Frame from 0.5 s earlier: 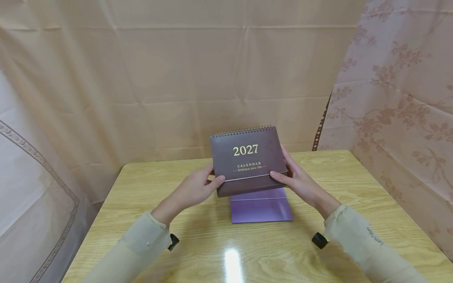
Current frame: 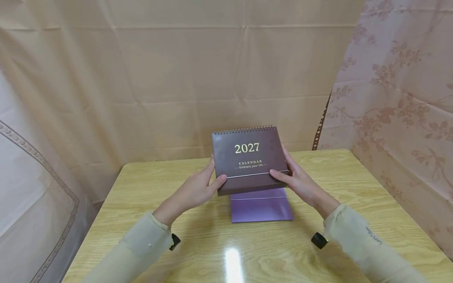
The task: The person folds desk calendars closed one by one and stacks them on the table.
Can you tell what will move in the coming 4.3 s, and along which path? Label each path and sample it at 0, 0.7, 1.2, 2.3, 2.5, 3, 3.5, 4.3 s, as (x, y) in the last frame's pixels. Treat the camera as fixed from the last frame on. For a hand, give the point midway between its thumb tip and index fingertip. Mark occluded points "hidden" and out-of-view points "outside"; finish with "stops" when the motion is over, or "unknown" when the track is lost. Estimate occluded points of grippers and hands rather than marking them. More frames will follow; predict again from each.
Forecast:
brown 2027 desk calendar: (251, 160) (250, 160) (251, 162) (255, 172) (256, 174) (257, 174) (259, 181) (259, 187)
left hand: (222, 163) (219, 162) (222, 163) (231, 169) (232, 171) (232, 171) (236, 177) (237, 184)
right hand: (275, 156) (275, 156) (276, 157) (276, 163) (276, 164) (278, 165) (279, 171) (277, 178)

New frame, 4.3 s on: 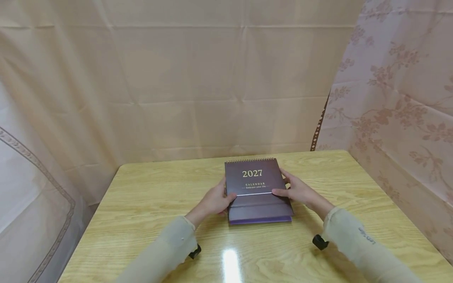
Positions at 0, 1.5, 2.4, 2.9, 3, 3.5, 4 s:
left hand: (236, 185) (237, 194) (235, 194) (235, 196) stops
right hand: (275, 178) (275, 185) (275, 190) stops

